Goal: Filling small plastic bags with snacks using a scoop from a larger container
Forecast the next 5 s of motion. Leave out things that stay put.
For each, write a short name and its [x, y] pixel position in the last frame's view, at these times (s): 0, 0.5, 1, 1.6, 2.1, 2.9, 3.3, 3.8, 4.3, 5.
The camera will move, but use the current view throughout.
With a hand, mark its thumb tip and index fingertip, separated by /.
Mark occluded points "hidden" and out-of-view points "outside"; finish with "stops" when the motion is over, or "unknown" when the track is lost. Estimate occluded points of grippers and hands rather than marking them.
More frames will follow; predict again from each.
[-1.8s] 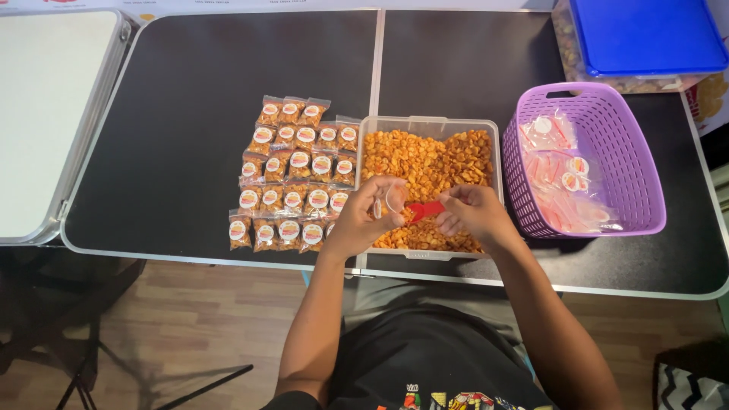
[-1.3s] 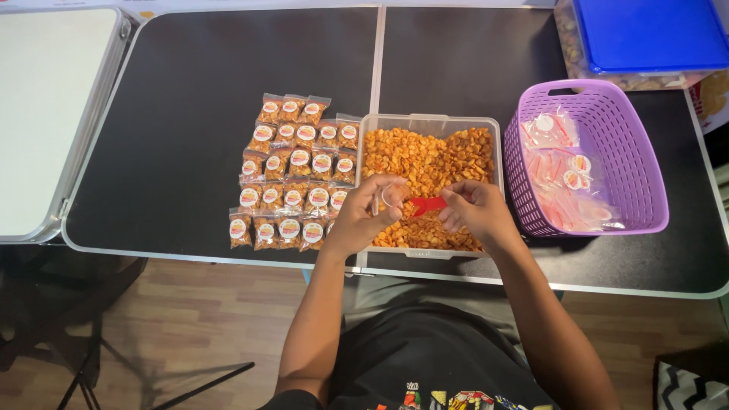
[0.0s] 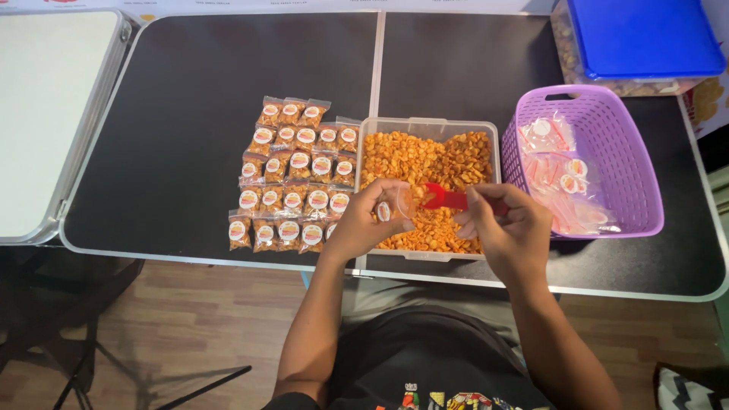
red plastic scoop: [452, 199] [449, 207] [435, 213] [423, 213] [413, 216] stops
small clear zip bag with round label: [393, 206] [394, 207] [399, 212] [399, 219] stops
left hand: [414, 227]/[406, 187] [416, 230]/[408, 188] [419, 235]/[413, 188] [420, 231]/[423, 202] [420, 236]/[423, 212] stops
right hand: [468, 193]/[468, 191] [460, 204]/[458, 199] [442, 213]/[440, 210] [448, 225]/[427, 222] [437, 222]/[422, 219] [434, 227]/[414, 221] [434, 223]/[419, 223] [434, 222]/[423, 222] [428, 222]/[423, 224] [426, 220]/[416, 216]

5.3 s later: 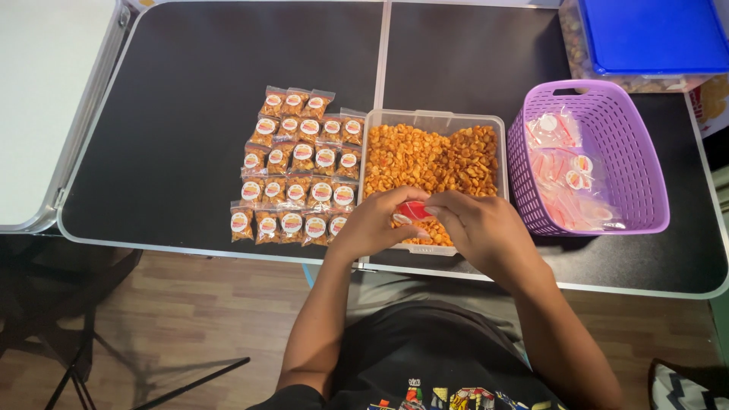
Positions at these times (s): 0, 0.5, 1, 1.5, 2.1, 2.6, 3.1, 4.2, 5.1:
red plastic scoop: [418, 211] [416, 216] [417, 214] [406, 215] [418, 210] [460, 192] [470, 186] [443, 184] [462, 182]
left hand: [426, 233]/[431, 199] [424, 234]/[429, 209] [426, 236]/[428, 208] [427, 233]/[421, 213] [428, 229]/[424, 207] [426, 223]/[416, 200] [420, 217]/[396, 191] [426, 218]/[412, 198] [425, 216]/[411, 198]
right hand: [441, 211]/[428, 206] [437, 217]/[432, 221] [437, 213]/[430, 212] [425, 214]/[418, 215] [440, 218]/[423, 218] [472, 194]/[466, 191] [480, 188]/[476, 184] [452, 173]/[451, 177] [482, 175]/[478, 173]

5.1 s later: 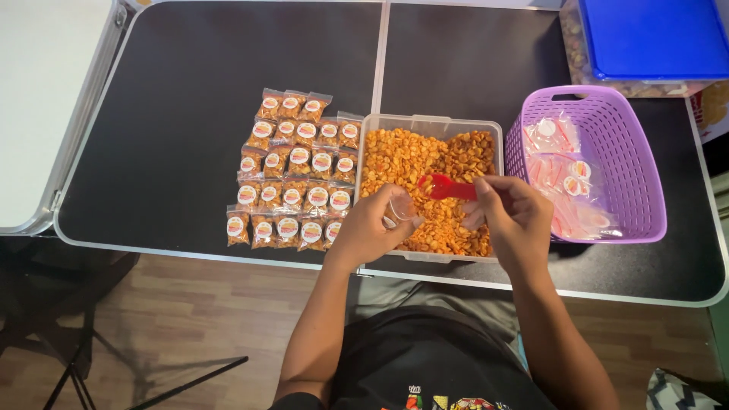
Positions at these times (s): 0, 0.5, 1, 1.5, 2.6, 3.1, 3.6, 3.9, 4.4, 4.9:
red plastic scoop: [458, 189] [443, 207] [430, 213] [422, 214] [409, 217] [456, 199] [461, 187] [451, 190] [441, 182] [434, 185]
right hand: [478, 183]/[474, 181] [457, 205]/[452, 200] [440, 224]/[432, 219] [442, 231]/[428, 228] [428, 231]/[419, 226] [473, 205]/[468, 201] [474, 187]/[469, 184] [462, 186]/[460, 188] [454, 174]/[450, 174] [443, 175]/[441, 177]

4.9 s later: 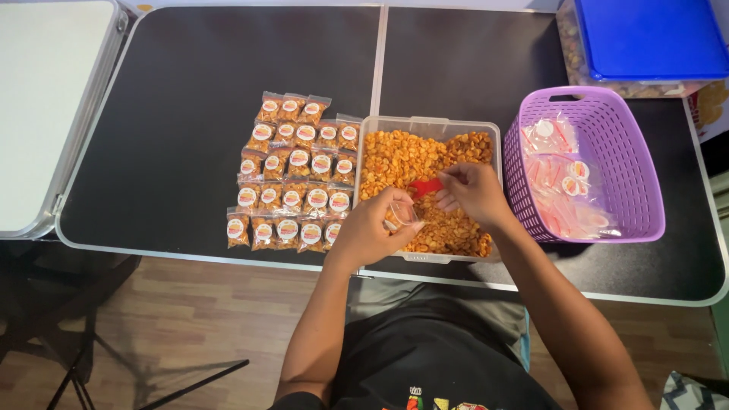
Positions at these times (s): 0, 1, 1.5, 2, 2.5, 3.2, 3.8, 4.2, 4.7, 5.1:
red plastic scoop: [433, 186] [434, 187] [459, 193] [445, 209] [426, 220] [411, 223] [452, 205] [455, 203] [448, 211] [447, 210]
left hand: [421, 232]/[410, 206] [420, 231]/[412, 207] [418, 231]/[414, 216] [419, 233]/[411, 217] [421, 229]/[416, 213] [419, 236]/[410, 221] [419, 234]/[408, 221] [414, 220]/[404, 207] [419, 223]/[400, 208] [425, 231]/[403, 213]
right hand: [441, 176]/[440, 177] [445, 177]/[442, 180] [473, 184]/[470, 184] [455, 207]/[452, 202] [441, 230]/[431, 225] [431, 233]/[415, 228] [466, 212]/[460, 205] [466, 204]/[463, 201] [461, 211]/[454, 205] [461, 209]/[451, 206]

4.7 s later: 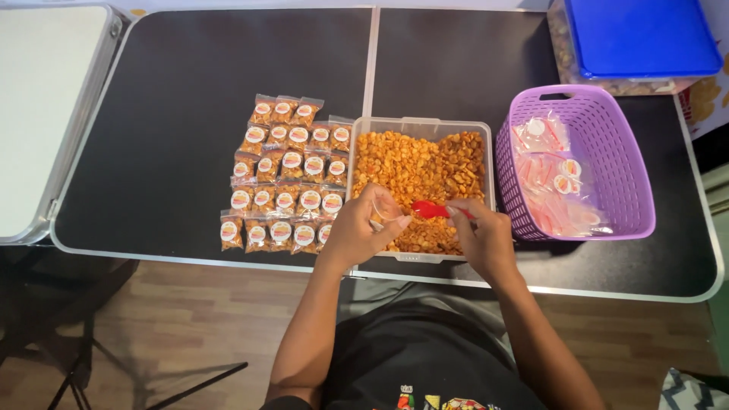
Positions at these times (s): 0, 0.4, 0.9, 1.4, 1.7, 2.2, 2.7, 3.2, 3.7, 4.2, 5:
red plastic scoop: [440, 211] [440, 210] [449, 222] [438, 233] [438, 234] [438, 228] [449, 200] [433, 206] [424, 212] [408, 215] [420, 209]
left hand: [410, 223]/[391, 208] [416, 232]/[395, 213] [413, 231]/[395, 218] [414, 233]/[395, 216] [414, 233]/[396, 216] [414, 231]/[395, 216] [410, 230]/[397, 217] [410, 228]/[395, 219] [410, 228]/[394, 220] [414, 234]/[399, 218] [409, 228]/[408, 199]
right hand: [453, 211]/[446, 206] [453, 209]/[443, 206] [465, 217]/[454, 215] [451, 224]/[441, 220] [450, 223]/[440, 223] [454, 214]/[447, 217] [473, 189]/[466, 189] [452, 199]/[446, 196] [440, 213]/[432, 210] [426, 226]/[415, 226] [440, 215]/[429, 213]

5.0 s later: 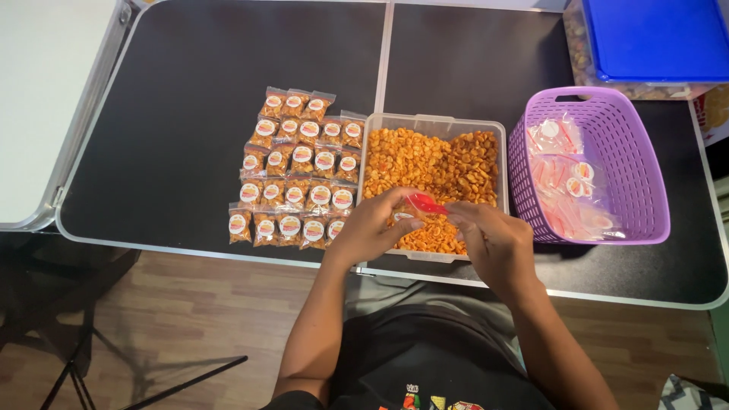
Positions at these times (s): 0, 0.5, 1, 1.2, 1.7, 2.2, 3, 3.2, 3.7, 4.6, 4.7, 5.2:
red plastic scoop: [435, 207] [439, 213] [431, 212] [437, 212] [427, 217] [425, 220] [423, 221] [423, 225] [425, 224] [423, 223] [430, 222] [466, 199]
small clear zip bag with round label: [406, 213] [407, 219] [400, 216] [399, 215] [399, 220] [399, 225] [399, 226] [397, 227] [397, 226] [397, 225] [397, 224] [393, 214]
left hand: [423, 226]/[422, 197] [425, 232]/[422, 200] [425, 234]/[422, 202] [423, 230]/[421, 201] [425, 238]/[424, 208] [413, 239]/[418, 217] [421, 240]/[419, 217] [420, 244]/[418, 223] [424, 244]/[415, 223] [420, 244]/[412, 219] [420, 241]/[414, 216] [422, 228]/[403, 206]
right hand: [455, 213]/[444, 211] [465, 217]/[448, 213] [455, 220]/[443, 218] [464, 214]/[451, 214] [448, 220]/[434, 216] [447, 220]/[434, 216] [441, 232]/[431, 230] [437, 231]/[430, 228] [444, 234]/[436, 232] [440, 230]/[432, 228] [446, 228]/[439, 227] [481, 200]/[477, 194]

